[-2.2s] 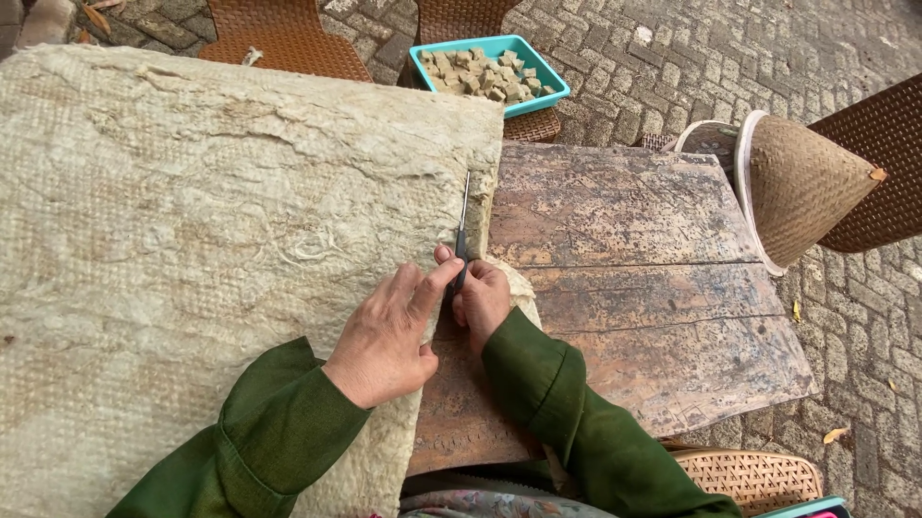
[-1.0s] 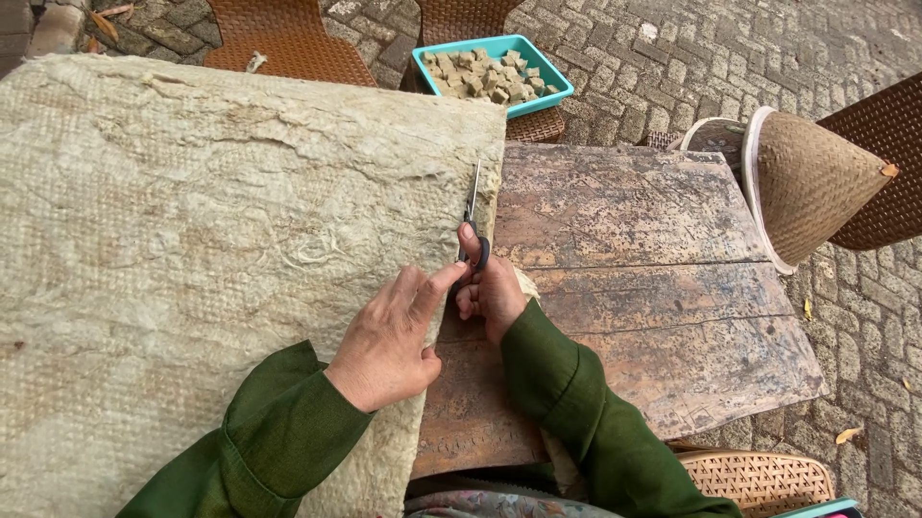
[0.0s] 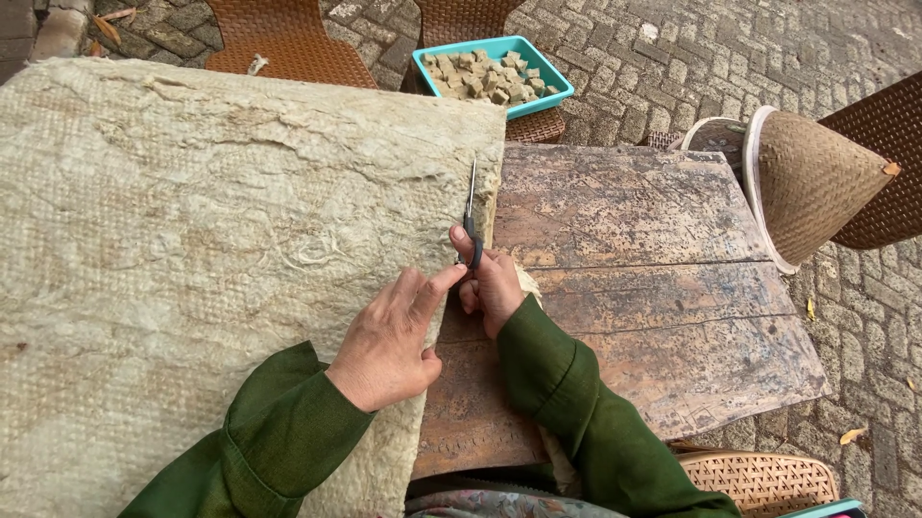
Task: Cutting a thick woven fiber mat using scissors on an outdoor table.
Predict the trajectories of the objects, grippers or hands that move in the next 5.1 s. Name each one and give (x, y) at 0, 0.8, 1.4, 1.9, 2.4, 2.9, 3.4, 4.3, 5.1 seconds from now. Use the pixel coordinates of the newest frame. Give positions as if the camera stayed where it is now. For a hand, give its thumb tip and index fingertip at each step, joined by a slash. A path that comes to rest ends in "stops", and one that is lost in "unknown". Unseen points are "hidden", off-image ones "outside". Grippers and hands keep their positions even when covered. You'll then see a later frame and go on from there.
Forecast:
black and red scissors: (468, 224) (468, 229) (485, 260) (551, 277) (567, 311) (600, 302) (615, 297) (489, 346) (482, 327)
thick beige fiber mat: (228, 259) (228, 259) (228, 259) (243, 268) (251, 259) (271, 251) (263, 242) stops
left hand: (426, 350)/(458, 266) (425, 352)/(458, 268) (425, 356)/(458, 272) (417, 425)/(468, 350) (405, 499)/(420, 400) (424, 395)/(460, 335) (453, 347)/(482, 310) (436, 347)/(469, 287) (436, 347)/(456, 296)
right hand: (461, 233)/(460, 267) (455, 237)/(458, 269) (496, 276)/(485, 308) (518, 325)/(524, 301) (528, 354)/(526, 341) (561, 345)/(555, 336) (590, 357)/(569, 358) (515, 363)/(481, 409) (503, 339)/(473, 397)

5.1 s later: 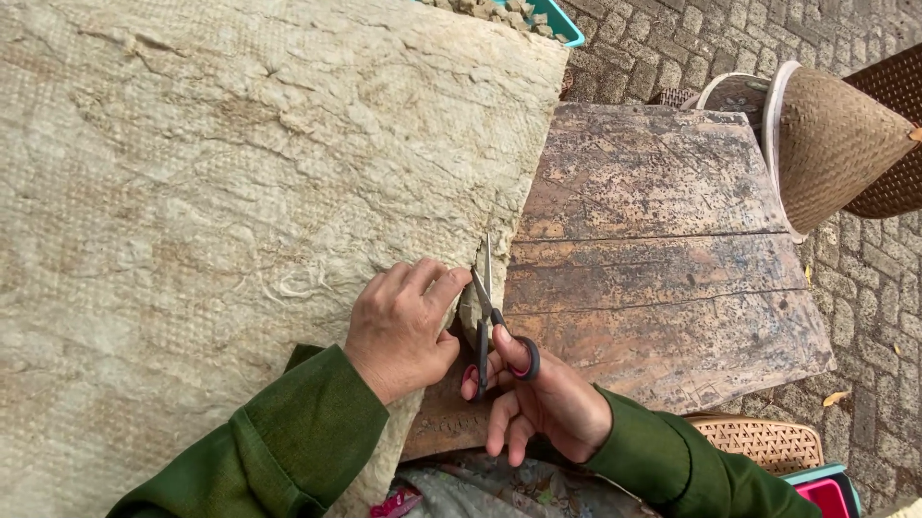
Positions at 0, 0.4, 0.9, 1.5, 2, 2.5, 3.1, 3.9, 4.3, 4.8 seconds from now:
black and red scissors: (488, 312) (480, 281) (482, 277) (480, 272) (471, 280) (479, 268) (475, 270) (474, 271) (481, 252) (480, 254)
left hand: (438, 331)/(462, 279) (436, 331)/(449, 301) (436, 329)/(450, 302) (434, 327)/(447, 307) (439, 326)/(447, 308) (436, 327)/(444, 311) (433, 331)/(443, 310) (439, 325)/(438, 313) (425, 327)/(438, 311) (429, 325)/(443, 306)
right hand: (511, 327)/(476, 386) (492, 294)/(459, 347) (486, 310)/(466, 340) (474, 307)/(454, 334) (461, 312)/(454, 338) (479, 289)/(464, 321) (476, 300)/(450, 331) (472, 296)/(457, 324) (492, 267)/(461, 311) (488, 272)/(457, 310)

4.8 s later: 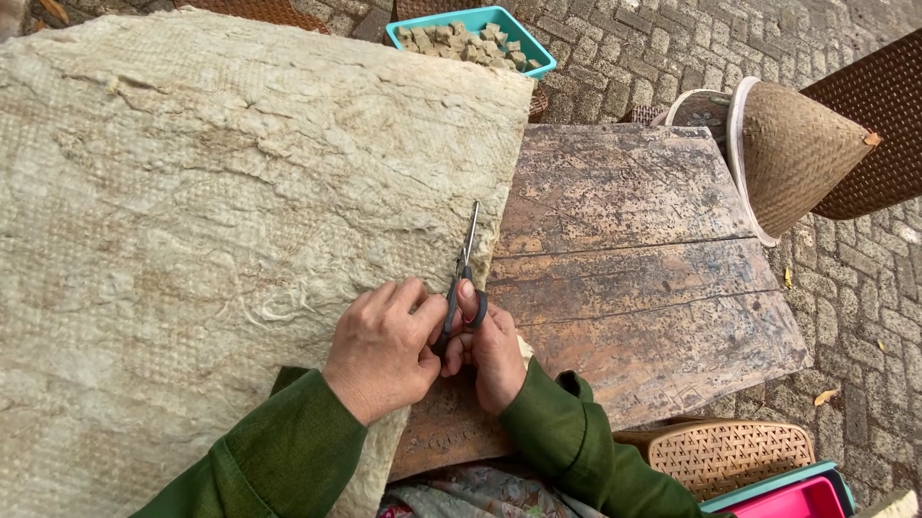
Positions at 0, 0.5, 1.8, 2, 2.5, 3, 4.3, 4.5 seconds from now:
right hand: (471, 287)/(444, 326) (459, 300)/(443, 326) (463, 283)/(451, 311) (461, 290)/(449, 313) (483, 270)/(457, 310) (467, 270)/(456, 304) (475, 287)/(461, 298) (468, 275)/(457, 306)

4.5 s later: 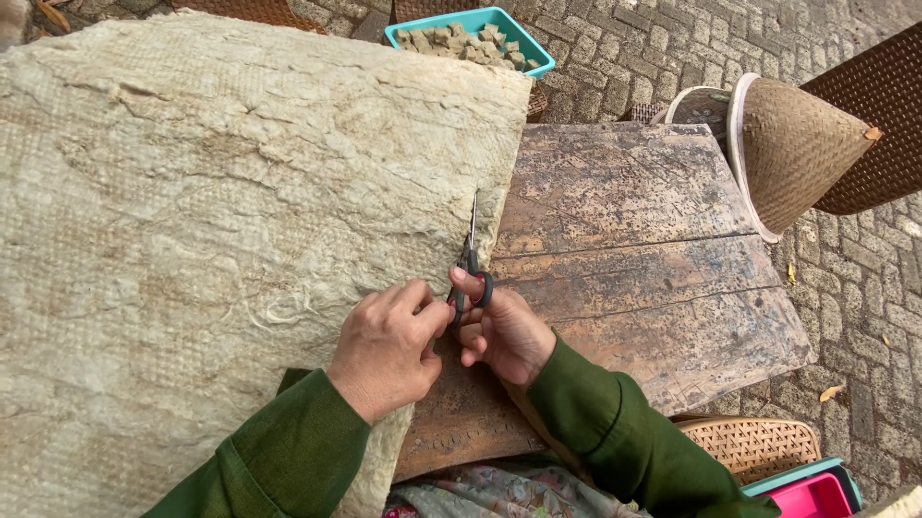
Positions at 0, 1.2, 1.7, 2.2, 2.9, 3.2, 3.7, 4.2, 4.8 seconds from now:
black and red scissors: (470, 259) (468, 255) (466, 244) (468, 255) (474, 260) (483, 273) (479, 268) (476, 255) (481, 262)
left hand: (420, 350)/(431, 332) (420, 351)/(430, 335) (418, 352)/(431, 334) (417, 359)/(425, 346) (420, 381)/(436, 359) (419, 380)/(431, 363) stops
right hand: (464, 275)/(454, 306) (466, 265)/(455, 299) (480, 233)/(452, 288) (462, 264)/(456, 298) (492, 251)/(457, 304) (503, 276)/(472, 327) (477, 275)/(465, 314) (488, 251)/(461, 301) (474, 282)/(462, 312)

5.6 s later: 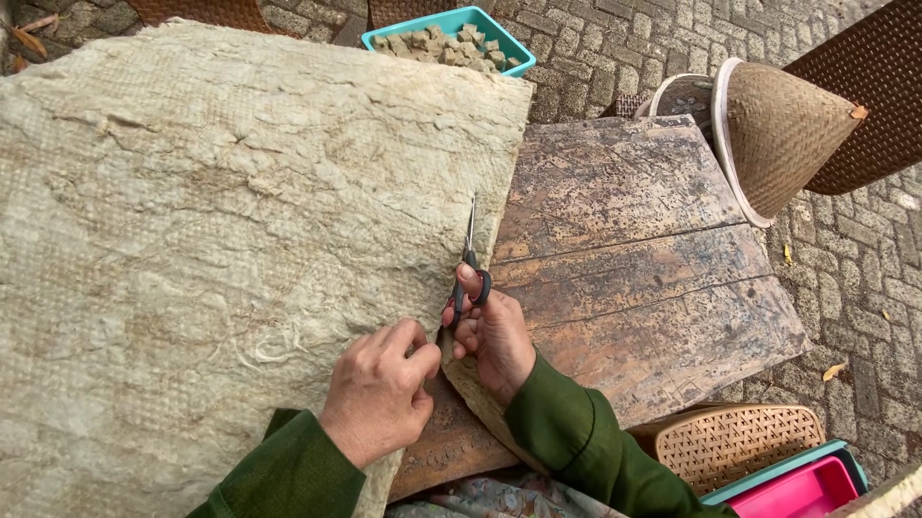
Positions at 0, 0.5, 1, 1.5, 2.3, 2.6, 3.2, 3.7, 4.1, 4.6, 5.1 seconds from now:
black and red scissors: (468, 259) (468, 256) (469, 256) (468, 254) (485, 267) (646, 160) (543, 78) (702, 171) (701, 253) (736, 308) (748, 359)
thick beige fiber mat: (225, 259) (225, 258) (223, 261) (226, 262) (223, 269) (232, 268) (259, 280) (345, 266) (372, 256) (433, 271) (456, 254)
left hand: (411, 391)/(419, 378) (411, 390)/(418, 379) (412, 389)/(420, 379) (410, 389)/(418, 380) (410, 392)/(436, 357) (418, 403)/(467, 341) (419, 429)/(427, 352) (412, 472)/(452, 415) (259, 511)/(299, 464) (517, 456)/(563, 421) (495, 452)/(522, 424)
right hand: (470, 269)/(460, 307) (470, 266)/(455, 304) (468, 263)/(458, 298) (476, 256)/(459, 298) (523, 274)/(494, 320) (608, 178)/(605, 178) (535, 100)/(545, 99) (677, 190)/(695, 179) (674, 291)/(687, 277) (759, 342)/(744, 334) (800, 393)/(771, 380)

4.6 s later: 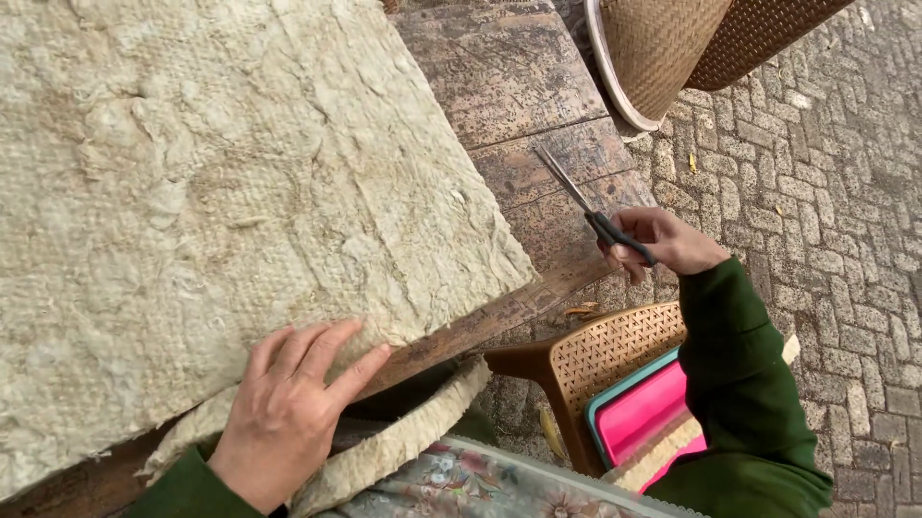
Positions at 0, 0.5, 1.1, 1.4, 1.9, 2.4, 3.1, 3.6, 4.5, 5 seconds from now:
black and red scissors: (596, 220) (608, 272) (574, 254) (572, 252) (566, 242) (582, 237) (636, 283) (579, 386) (551, 332) (543, 337)
thick beige fiber mat: (187, 187) (237, 171) (223, 188) (218, 192) (199, 193) (130, 186) (41, 254) (115, 229) (128, 214) (139, 205)
left hand: (330, 391)/(381, 349) (309, 389)/(335, 357) (311, 409)/(323, 370) (310, 404)/(326, 373) (323, 396)/(338, 364) (317, 496)/(321, 452) (51, 430)/outside (37, 432)/(35, 379) (477, 370)/(493, 386) (479, 365)/(492, 410)
right hand: (615, 253)/(607, 247) (648, 300)/(633, 292) (620, 266)/(611, 243) (617, 263)/(611, 238) (602, 275)/(594, 235) (618, 277)/(623, 233) (646, 304)/(659, 288) (596, 443)/(612, 406) (592, 376)/(595, 325) (576, 372)/(583, 339)

